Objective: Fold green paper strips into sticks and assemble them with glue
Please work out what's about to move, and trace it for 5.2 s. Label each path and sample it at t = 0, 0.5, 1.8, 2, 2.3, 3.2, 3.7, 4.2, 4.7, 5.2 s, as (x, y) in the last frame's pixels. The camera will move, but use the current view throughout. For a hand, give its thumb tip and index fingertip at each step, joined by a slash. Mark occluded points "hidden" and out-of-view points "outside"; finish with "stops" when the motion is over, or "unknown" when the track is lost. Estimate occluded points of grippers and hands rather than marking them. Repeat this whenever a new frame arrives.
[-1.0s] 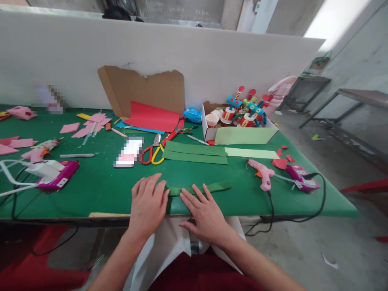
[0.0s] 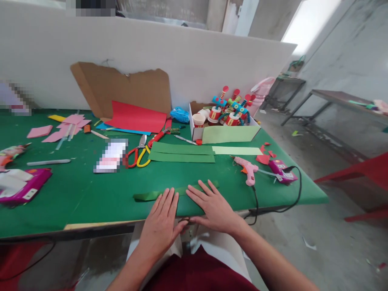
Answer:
left hand: (186, 221)/(179, 194) (186, 219)/(179, 193) (139, 215)/(130, 188) (180, 221)/(171, 191) (177, 223)/(168, 195) (179, 208)/(182, 191) (162, 210)/(160, 194) (158, 209)/(161, 192) (151, 210)/(155, 195) (149, 203)/(154, 196)
right hand: (190, 222)/(185, 192) (205, 220)/(205, 183) (166, 226)/(167, 196) (168, 218)/(164, 194) (192, 209)/(186, 192) (178, 213)/(177, 193) (205, 202)/(197, 191) (184, 211)/(183, 189) (193, 210)/(193, 189) (203, 194)/(198, 188)

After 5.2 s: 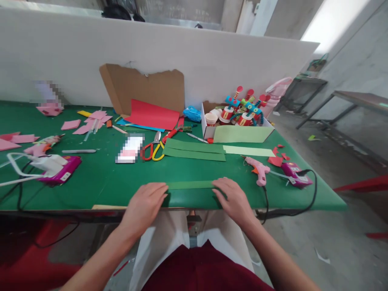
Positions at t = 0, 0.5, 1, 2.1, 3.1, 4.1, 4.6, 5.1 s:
left hand: (164, 194)/(168, 189) (182, 187)/(183, 193) (182, 186)/(182, 191) (159, 188)/(159, 192) (180, 187)/(181, 190) (179, 181)/(177, 186) stops
right hand: (214, 190)/(209, 184) (192, 187)/(190, 187) (194, 184)/(193, 188) (217, 185)/(215, 187) (190, 187)/(189, 188) (194, 181)/(198, 185) (194, 181)/(198, 184) (193, 181)/(193, 178)

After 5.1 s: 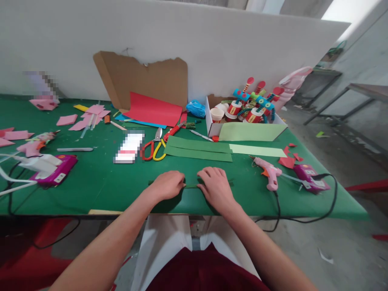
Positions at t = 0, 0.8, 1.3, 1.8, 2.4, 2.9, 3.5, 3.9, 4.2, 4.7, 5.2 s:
left hand: (182, 183)/(180, 187) (182, 181)/(187, 179) (188, 196)/(198, 189) (191, 199)/(199, 189) (190, 199)/(201, 188) (191, 199)/(202, 187) (194, 199)/(204, 187) (193, 198)/(203, 187) (195, 200)/(201, 191) (193, 199)/(203, 187) (196, 200)/(204, 189)
right hand: (198, 183)/(197, 180) (194, 198)/(188, 188) (214, 187)/(210, 176) (224, 185)/(224, 189) (226, 184)/(227, 190) (225, 185)/(230, 190) (226, 184)/(231, 190) (235, 182)/(236, 186) (203, 211)/(202, 187) (207, 211)/(210, 186) (206, 208)/(206, 179)

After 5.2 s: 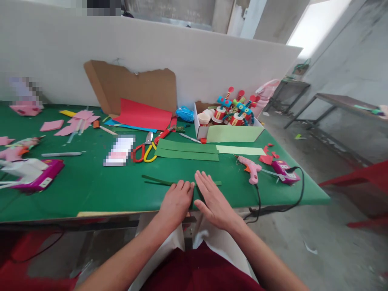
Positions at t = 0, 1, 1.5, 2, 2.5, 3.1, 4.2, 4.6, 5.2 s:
narrow folded dark green paper strip: (184, 184) (175, 185) (175, 185) (175, 185) (176, 184) (176, 184) (181, 185) stops
left hand: (186, 197)/(193, 186) (148, 181)/(153, 183) (145, 185)/(150, 187) (145, 184)/(144, 188) (146, 183)/(142, 188) (147, 181)/(142, 187) (163, 191)/(162, 177) (174, 204)/(165, 183) (176, 205)/(168, 181)
right hand: (194, 200)/(194, 175) (170, 184)/(167, 184) (169, 185)/(169, 187) (168, 184)/(172, 186) (168, 182)/(172, 185) (169, 183)/(172, 184) (168, 206)/(164, 184) stops

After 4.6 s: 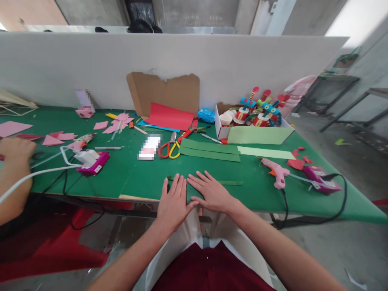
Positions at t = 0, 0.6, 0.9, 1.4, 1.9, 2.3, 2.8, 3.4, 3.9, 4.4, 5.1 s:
left hand: (195, 199)/(187, 179) (197, 200)/(190, 177) (189, 202)/(182, 179) (176, 192)/(174, 176) (183, 195)/(181, 179) (201, 195)/(198, 179) (199, 200)/(196, 180) (175, 195)/(174, 179) (174, 196)/(173, 179) (169, 195)/(170, 178) (201, 194)/(201, 180)

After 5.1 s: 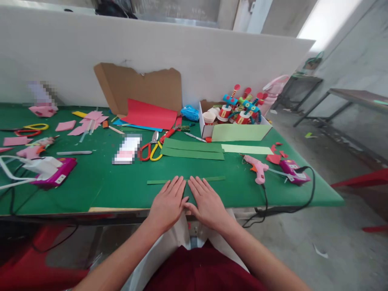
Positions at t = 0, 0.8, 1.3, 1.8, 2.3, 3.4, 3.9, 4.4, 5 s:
wide dark green paper strips: (193, 149) (193, 149) (193, 149) (197, 149) (196, 152) (249, 136) (248, 134) stops
light green paper strip: (247, 150) (247, 150) (247, 150) (247, 150) (247, 150) (247, 150) (247, 150) (246, 150) (242, 144)
left hand: (185, 197)/(186, 181) (142, 193)/(145, 181) (183, 179)/(186, 182) (179, 148)/(181, 142) (182, 150)/(181, 144) (239, 131)/(236, 130) (242, 126)/(243, 122) (222, 152)/(225, 150) (223, 147)/(223, 146)
right hand: (184, 204)/(186, 181) (226, 188)/(224, 173) (223, 132)/(211, 132) (196, 151)/(196, 159) (189, 156)/(192, 163) (183, 166)/(186, 170) (183, 166)/(185, 168) unknown

